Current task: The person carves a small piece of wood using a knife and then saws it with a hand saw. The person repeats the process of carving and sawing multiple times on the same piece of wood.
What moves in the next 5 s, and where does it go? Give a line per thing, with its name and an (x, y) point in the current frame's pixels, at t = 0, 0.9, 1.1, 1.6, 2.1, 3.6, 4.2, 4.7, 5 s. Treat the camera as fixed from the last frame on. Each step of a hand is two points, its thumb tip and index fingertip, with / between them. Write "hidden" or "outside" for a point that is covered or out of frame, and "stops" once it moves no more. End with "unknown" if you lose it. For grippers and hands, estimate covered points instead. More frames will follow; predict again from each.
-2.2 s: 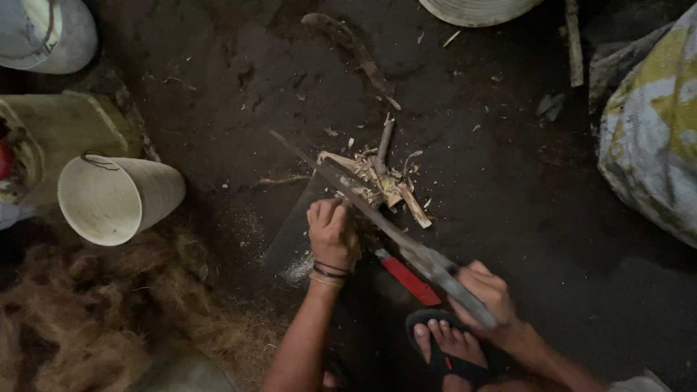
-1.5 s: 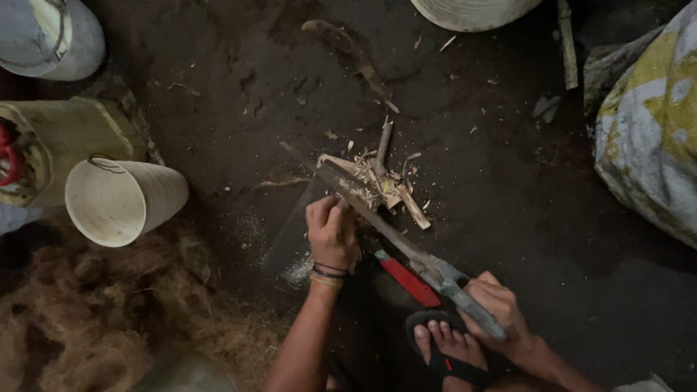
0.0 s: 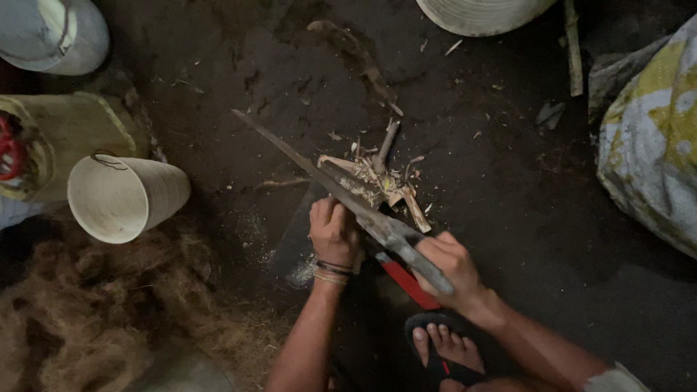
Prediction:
hand saw with grey handle: (351, 204) (360, 211) (404, 245) (407, 254) (406, 253) (405, 251) (395, 236) (393, 230) (353, 193)
right hand: (416, 258)/(420, 262) (424, 272)/(429, 271) (457, 301)/(463, 297) (455, 327)/(465, 330) (441, 327)/(449, 326) (445, 324)/(459, 329) (440, 304)/(446, 305) (440, 290)/(447, 295) (407, 258)/(409, 256)

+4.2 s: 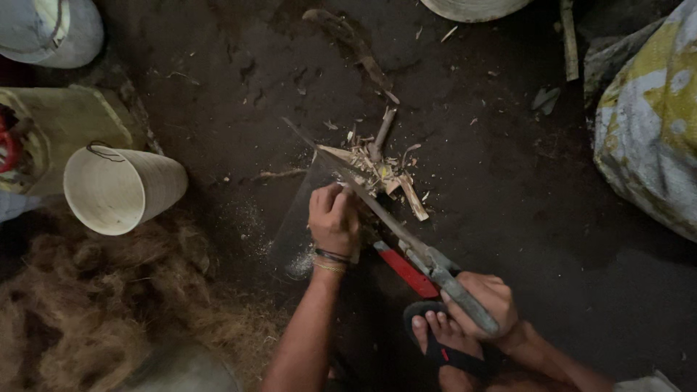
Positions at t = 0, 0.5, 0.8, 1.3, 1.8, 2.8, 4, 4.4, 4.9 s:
hand saw with grey handle: (394, 226) (392, 221) (351, 185) (371, 201) (395, 224) (436, 263) (364, 202) (426, 257) (380, 217)
right hand: (441, 293)/(448, 294) (441, 279)/(448, 284) (407, 248)/(409, 246) (422, 266)/(426, 266) (448, 285)/(453, 287) (419, 328)/(431, 323) (423, 263)/(428, 266) (483, 321)/(490, 322) (437, 279)/(441, 281)

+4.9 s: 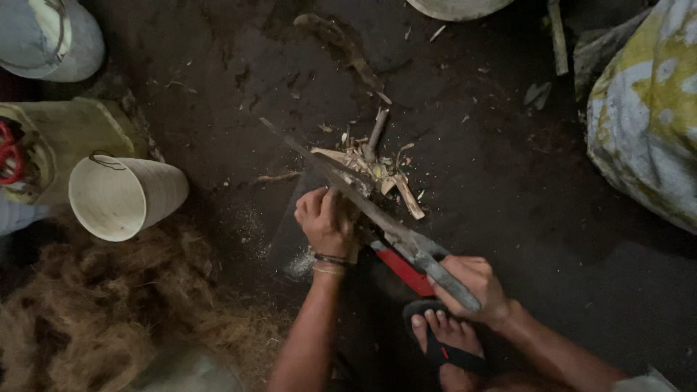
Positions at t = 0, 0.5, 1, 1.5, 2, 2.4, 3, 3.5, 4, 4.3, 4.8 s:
hand saw with grey handle: (376, 216) (374, 212) (369, 208) (379, 217) (411, 244) (413, 249) (379, 214) (383, 217) (355, 197) (400, 236) (425, 255)
right hand: (433, 276)/(438, 278) (427, 271)/(433, 275) (425, 272)/(430, 275) (436, 276)/(441, 277) (467, 313)/(471, 312) (467, 319)/(473, 322) (433, 273)/(437, 278) (437, 275)/(440, 277) (416, 255)/(420, 259) (450, 298)/(450, 296) (422, 320)/(434, 313)

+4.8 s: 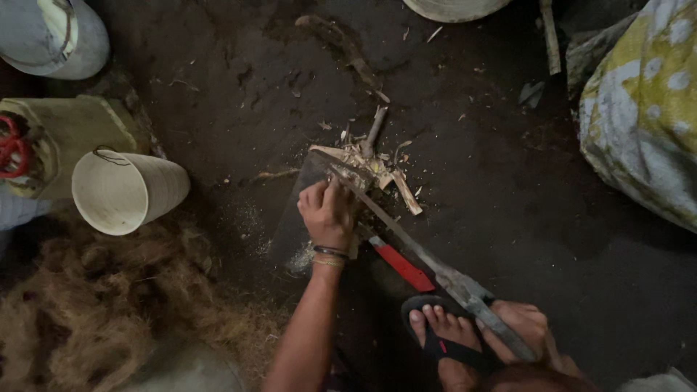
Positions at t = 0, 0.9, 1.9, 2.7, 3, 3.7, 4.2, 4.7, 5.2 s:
hand saw with grey handle: (423, 254) (438, 261) (358, 192) (399, 224) (392, 223) (390, 202) (362, 194) (399, 225) (393, 217)
right hand: (419, 318)/(431, 311) (418, 322)/(430, 316) (413, 248)/(420, 253) (454, 282)/(460, 285) (450, 284)/(456, 285) (442, 257)/(448, 259) (417, 247)/(425, 254) (454, 284)/(461, 287) (444, 276)/(447, 275)

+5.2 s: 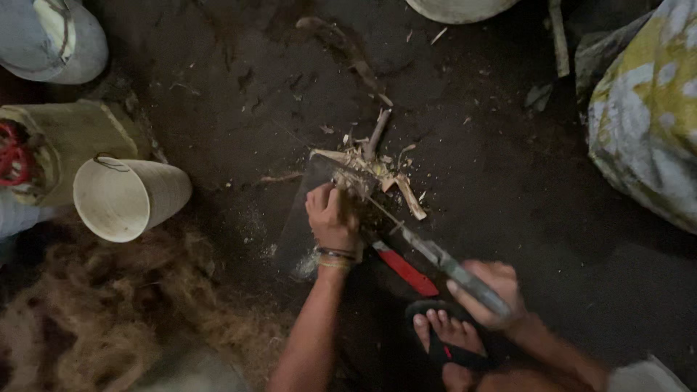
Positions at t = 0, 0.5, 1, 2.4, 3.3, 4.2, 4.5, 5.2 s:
hand saw with grey handle: (397, 223) (356, 191) (401, 223) (381, 197) (368, 189) (532, 206) (529, 212) (526, 262)
short carved wooden peg: (342, 183) (343, 184) (341, 182) (348, 178) (346, 178) (383, 187) (456, 251) (489, 302)
left hand: (346, 197)/(343, 186) (347, 196)/(344, 189) (345, 196)/(343, 190) (353, 192)/(351, 178) (352, 194)/(351, 180) (379, 196)/(373, 192) (462, 278)/(454, 261) (505, 374)/(478, 319)
right hand: (450, 283)/(453, 282) (413, 243)/(420, 246) (457, 285)/(461, 286) (439, 259)/(445, 258) (427, 251)/(437, 256) (574, 305)/(584, 297) (565, 314)/(567, 286) (486, 355)/(487, 323)

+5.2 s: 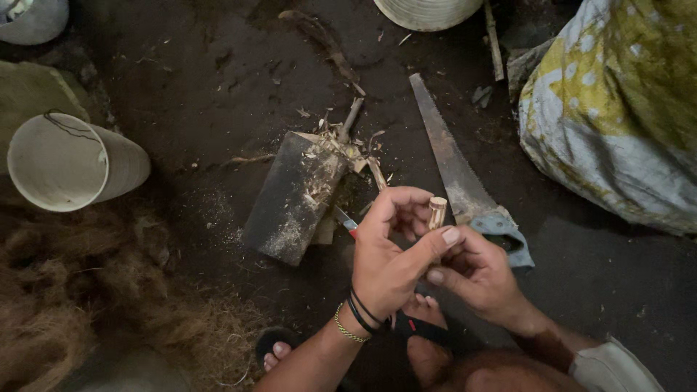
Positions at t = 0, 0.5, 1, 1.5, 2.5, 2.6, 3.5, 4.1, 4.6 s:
short carved wooden peg: (435, 222) (431, 240) (430, 242) (427, 246) (384, 174) stops
short pale wooden stick: (378, 174) (378, 174) (378, 174) (378, 174) (378, 174) (378, 174) (361, 200) (318, 176) (333, 172)
left hand: (452, 234)/(429, 201) (409, 211)/(421, 212) (418, 226)/(415, 200) (410, 221)/(407, 211) (321, 189)/(324, 191) (320, 190)/(324, 193) (362, 202)/(355, 184) (313, 183)/(311, 166) (330, 173)/(333, 168)
right hand: (434, 271)/(433, 246) (435, 275)/(426, 265) (444, 266)/(410, 262) (449, 253)/(401, 256) (389, 206)/(402, 181) (387, 209)/(401, 185) (388, 245)/(391, 230) (495, 280)/(488, 254) (471, 259)/(482, 258)

